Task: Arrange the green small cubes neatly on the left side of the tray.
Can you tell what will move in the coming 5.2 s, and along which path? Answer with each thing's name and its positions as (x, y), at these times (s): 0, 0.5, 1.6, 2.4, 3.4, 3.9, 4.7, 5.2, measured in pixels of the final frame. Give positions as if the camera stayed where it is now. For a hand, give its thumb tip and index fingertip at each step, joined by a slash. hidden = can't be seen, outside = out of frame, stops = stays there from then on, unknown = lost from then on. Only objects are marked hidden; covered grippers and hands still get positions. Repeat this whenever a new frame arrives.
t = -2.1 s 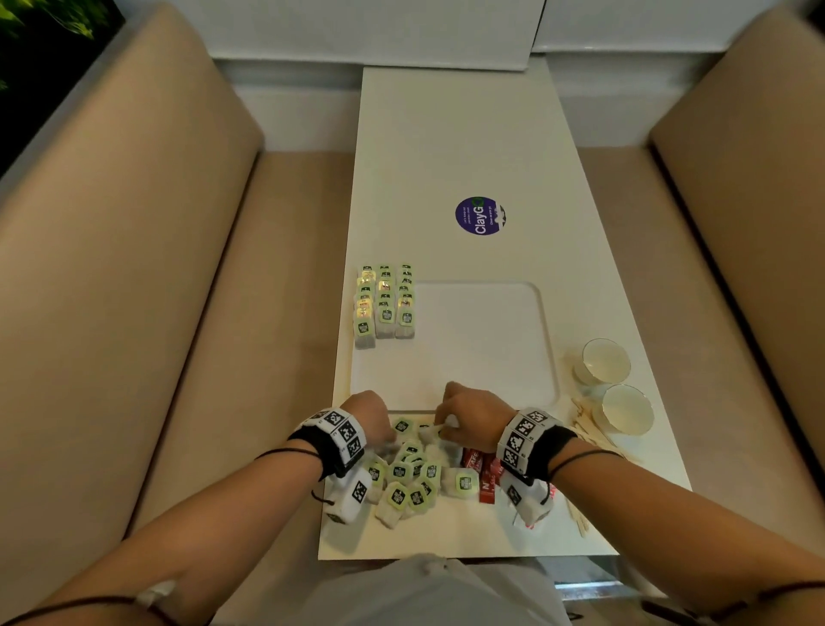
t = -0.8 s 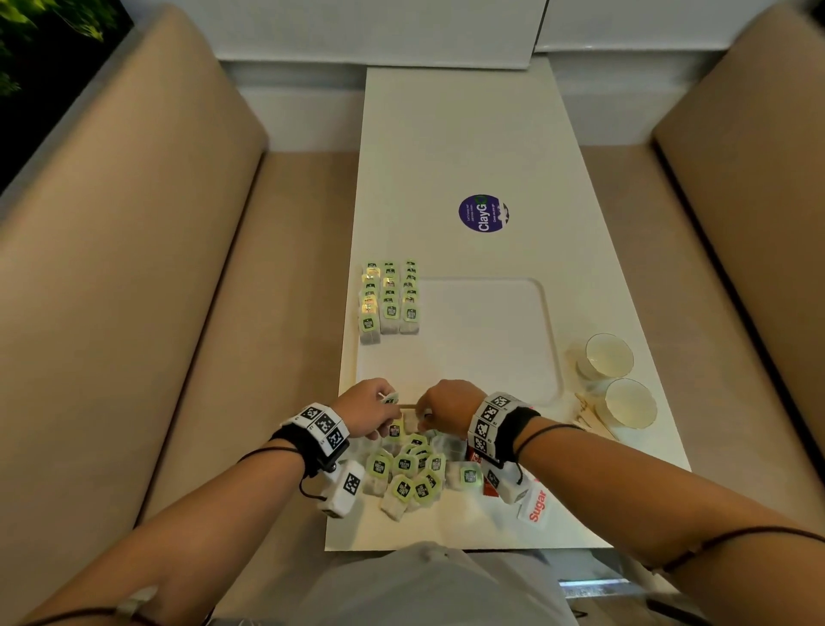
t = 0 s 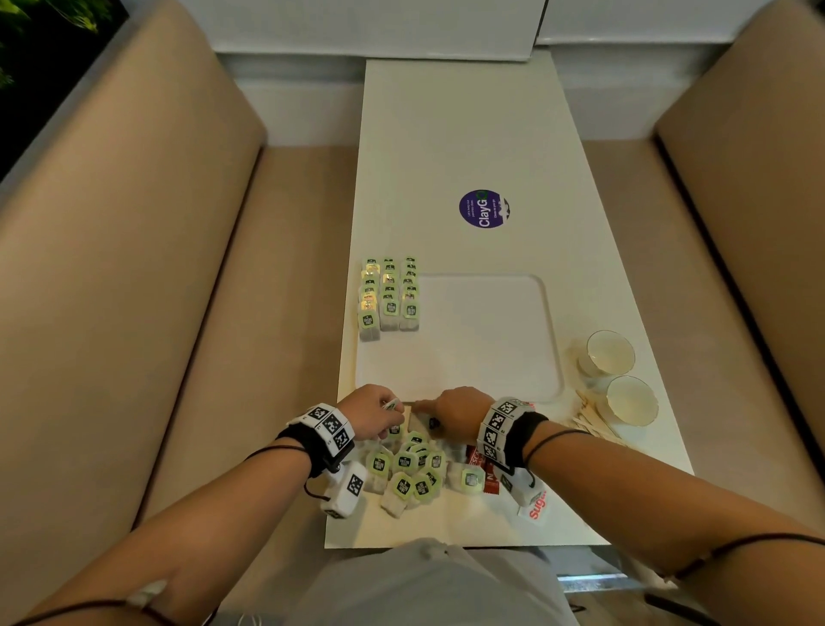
green-labelled tea packet: hidden hidden (414, 423) (405, 376) (391, 324) (390, 316) stops
green-labelled tea packet: hidden hidden hidden (381, 378) (364, 325) (345, 321) (367, 322) (385, 323)
left hand: (401, 416)/(401, 415) (409, 421)/(404, 412) (376, 414)/(394, 411) (398, 388)/(395, 389) (377, 328)/(378, 334) (356, 327)/(355, 326) (373, 334)/(371, 311) (375, 336)/(371, 326)
right hand: (433, 427)/(413, 408) (413, 409)/(411, 403) (411, 416)/(415, 418) (404, 374)/(408, 379) (397, 335)/(399, 349) (399, 332)/(403, 348) (379, 329)/(379, 331) (393, 335)/(397, 344)

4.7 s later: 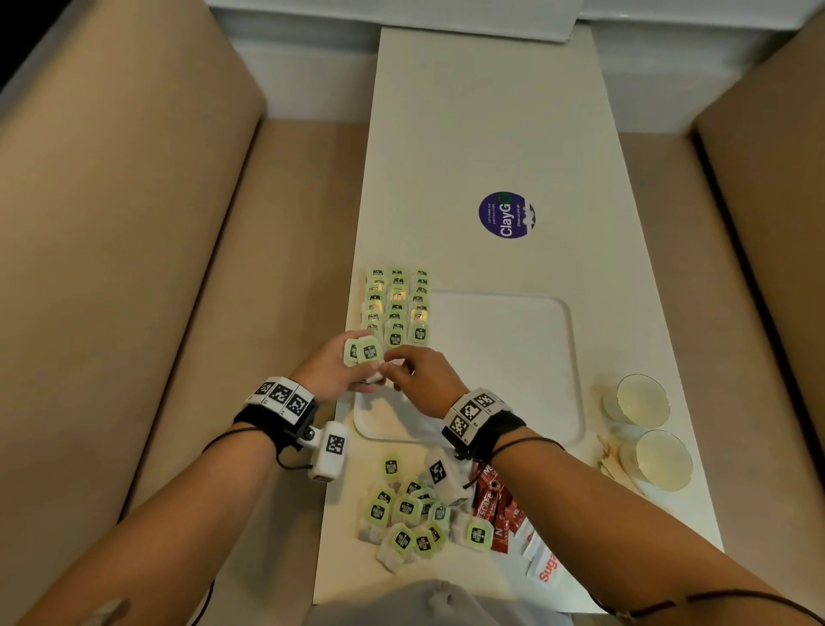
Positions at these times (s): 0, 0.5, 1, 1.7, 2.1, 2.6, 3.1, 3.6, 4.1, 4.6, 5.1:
green-labelled tea packet: (370, 351) (391, 354) (421, 342) stops
green-labelled tea packet: hidden (362, 352) (374, 363) (395, 362) (391, 361) (383, 353) (373, 346) stops
green-labelled tea packet: hidden hidden (358, 364) (378, 362) (371, 363) (355, 360) (335, 360) (345, 355) (374, 353) (392, 346) (396, 354)
left hand: (377, 365)/(375, 335) (379, 367)/(375, 353) (379, 378)/(379, 372) (391, 372)/(396, 370) (386, 372)/(393, 366) (376, 362)/(373, 357) (355, 364)/(356, 366) (356, 375)/(363, 351) (368, 364)/(378, 355) (375, 359)/(376, 355) (360, 382)/(366, 373)
right hand: (384, 361)/(383, 360) (399, 367)/(403, 378) (427, 355)/(427, 360) (417, 354)/(434, 344) (405, 351)/(412, 360) (387, 369)/(389, 378) (383, 357)/(381, 374) (374, 352)/(381, 355) (381, 348)/(385, 353) (391, 357)/(404, 372) (399, 367)/(410, 382)

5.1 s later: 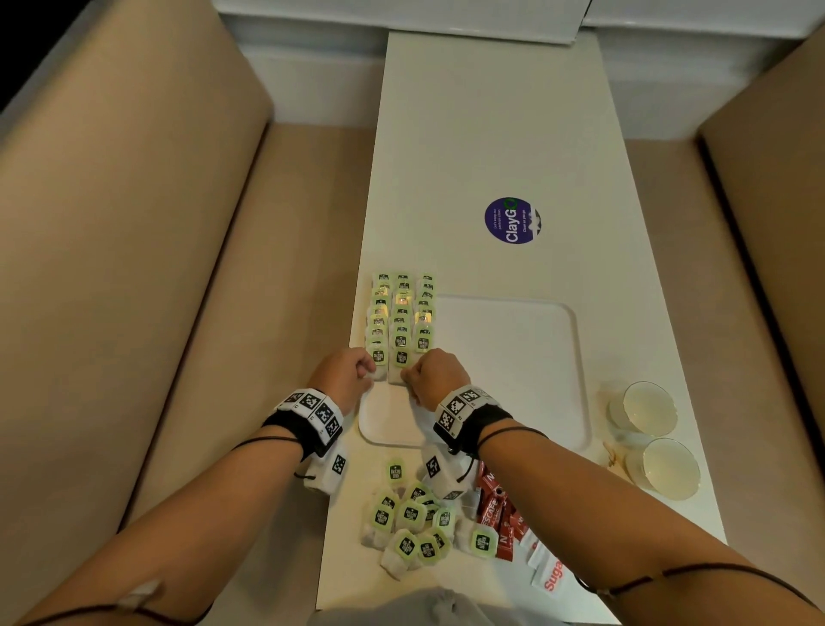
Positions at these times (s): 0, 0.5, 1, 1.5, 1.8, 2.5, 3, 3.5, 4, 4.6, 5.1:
green-labelled tea packet: hidden hidden hidden hidden hidden hidden hidden (444, 405) (440, 427) (426, 414) (426, 404)
green-labelled tea packet: hidden hidden hidden hidden hidden hidden (398, 454) (413, 413) (421, 394) (404, 383) (393, 381)
left hand: (365, 386)/(371, 377) (364, 383)/(371, 378) (394, 461)/(393, 451) (415, 512)/(415, 490) (416, 513)/(413, 500) (415, 487)/(411, 482) (409, 438)/(408, 447) (414, 395)/(432, 388) (434, 408)/(439, 405) (419, 405)/(421, 381) (408, 379)/(408, 382)
right hand: (404, 372)/(415, 387) (404, 366)/(419, 380) (433, 444)/(430, 440) (448, 479)/(435, 452) (450, 499)/(433, 464) (466, 496)/(457, 481) (450, 450)/(459, 448) (446, 402)/(449, 393) (442, 385)/(434, 379) (424, 409)/(428, 411) (437, 403)/(439, 412)

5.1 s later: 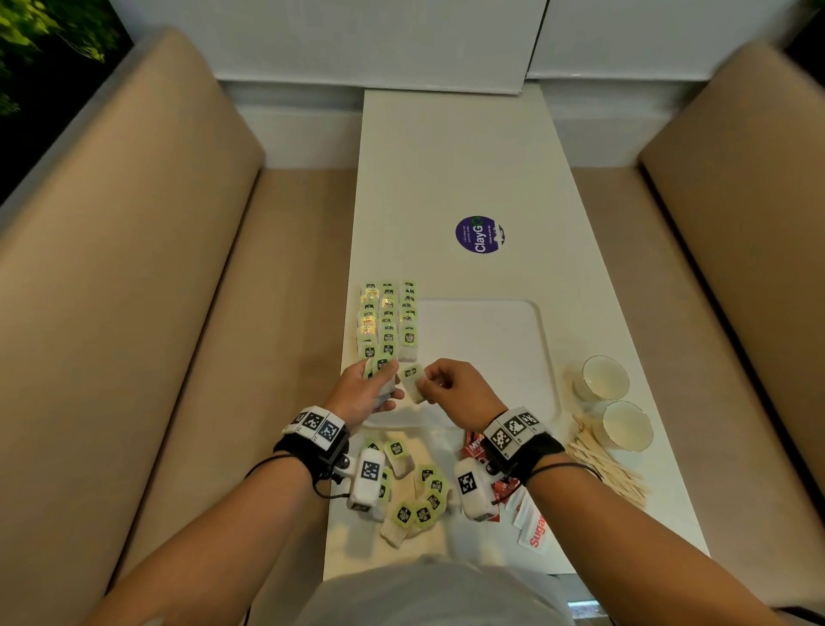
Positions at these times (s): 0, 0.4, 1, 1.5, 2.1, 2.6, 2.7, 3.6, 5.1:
green-labelled tea packet: (411, 377) (404, 376) (400, 370) (405, 366) (410, 351) (407, 346) (407, 344) (408, 344) hidden
green-labelled tea packet: (383, 364) (378, 366) (374, 371) (375, 372) (360, 371) (362, 368) (362, 367) (364, 371) (367, 356)
left hand: (395, 360)/(396, 365) (402, 376)/(396, 364) (395, 373)/(394, 368) (393, 377)/(392, 371) (372, 381)/(376, 373) (371, 377)/(377, 371) (371, 378)/(376, 371) (366, 382)/(375, 373) (352, 382)/(353, 371)
right hand: (422, 378)/(424, 386) (420, 379)/(411, 386) (425, 358)/(415, 356) (405, 380)/(412, 391) (410, 368)/(423, 379) (410, 360)/(422, 355) (410, 359)/(422, 355) (384, 381)/(384, 396) (376, 370)/(384, 368)

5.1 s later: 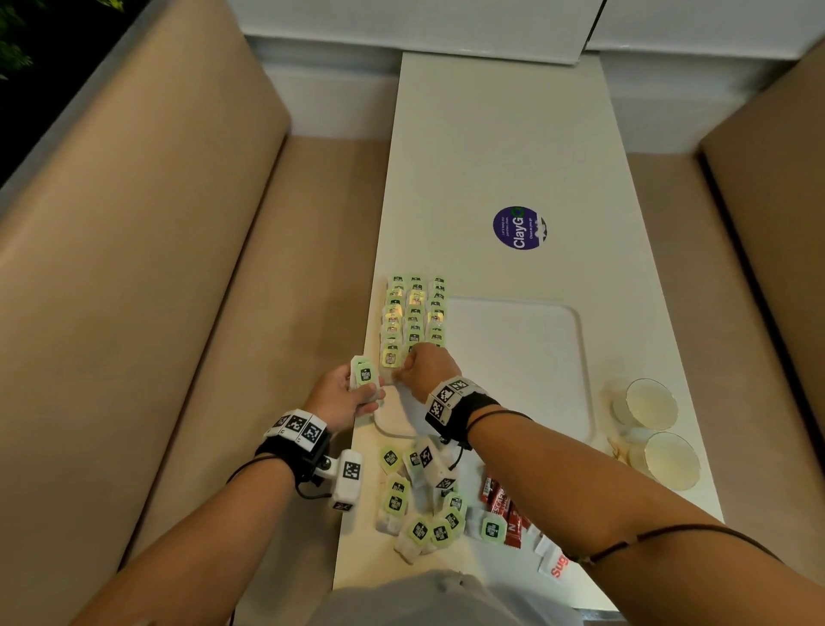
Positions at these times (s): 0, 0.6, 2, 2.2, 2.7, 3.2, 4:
green-labelled tea packet: (365, 373) (377, 371) (409, 362) stops
green-labelled tea packet: hidden (363, 371) (372, 376) (377, 375) (395, 364) (435, 386) (437, 362)
left hand: (374, 386)/(375, 373) (389, 391)/(387, 375) (377, 391)/(386, 388) (382, 391)/(386, 389) (396, 381)/(390, 367) (401, 383)/(410, 376) (399, 376)/(398, 369)
right hand: (399, 373)/(409, 372) (385, 370)/(394, 377) (417, 353)/(415, 349) (401, 349)/(403, 345) (402, 352)/(399, 352) (438, 379)/(436, 376) (439, 359)/(437, 352)

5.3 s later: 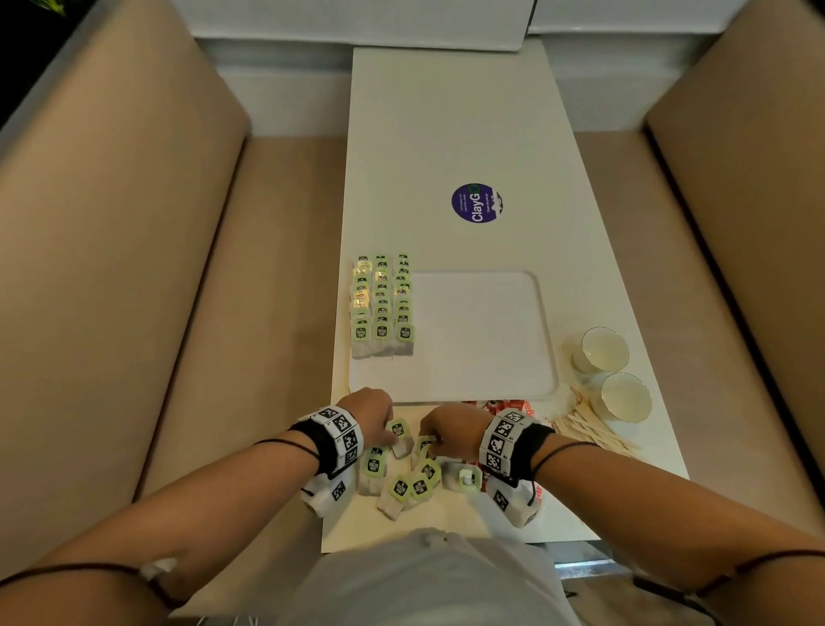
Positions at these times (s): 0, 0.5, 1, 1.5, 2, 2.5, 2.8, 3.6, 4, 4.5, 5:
green-labelled tea packet: (424, 448) (422, 431) (402, 384) (395, 370) (382, 363) (370, 354) (365, 343) stops
green-labelled tea packet: (398, 430) (404, 406) (387, 384) (366, 372) (354, 367) (335, 363) (320, 364) (334, 359) (355, 355) (373, 347) (382, 340)
green-labelled tea packet: hidden hidden hidden hidden hidden hidden hidden (326, 358) (331, 358) (338, 360) (352, 365)
left hand: (397, 440)/(382, 426) (406, 410)/(400, 411) (409, 402)/(414, 379) (389, 378)/(390, 372) (376, 371)/(375, 368) (357, 364)/(355, 362) (340, 372)/(337, 362) (342, 378)/(339, 351) (357, 371)/(352, 355) (361, 364)/(358, 356) (353, 384)/(363, 366)
right hand: (431, 447)/(430, 443) (426, 430)/(426, 428) (409, 387)/(404, 380) (399, 356)/(398, 348) (383, 375)/(396, 388) (374, 368)/(387, 388) (371, 357)/(380, 375) (355, 356)/(369, 371) (367, 364)/(377, 373) (380, 361)/(390, 376) (389, 357)/(395, 372)

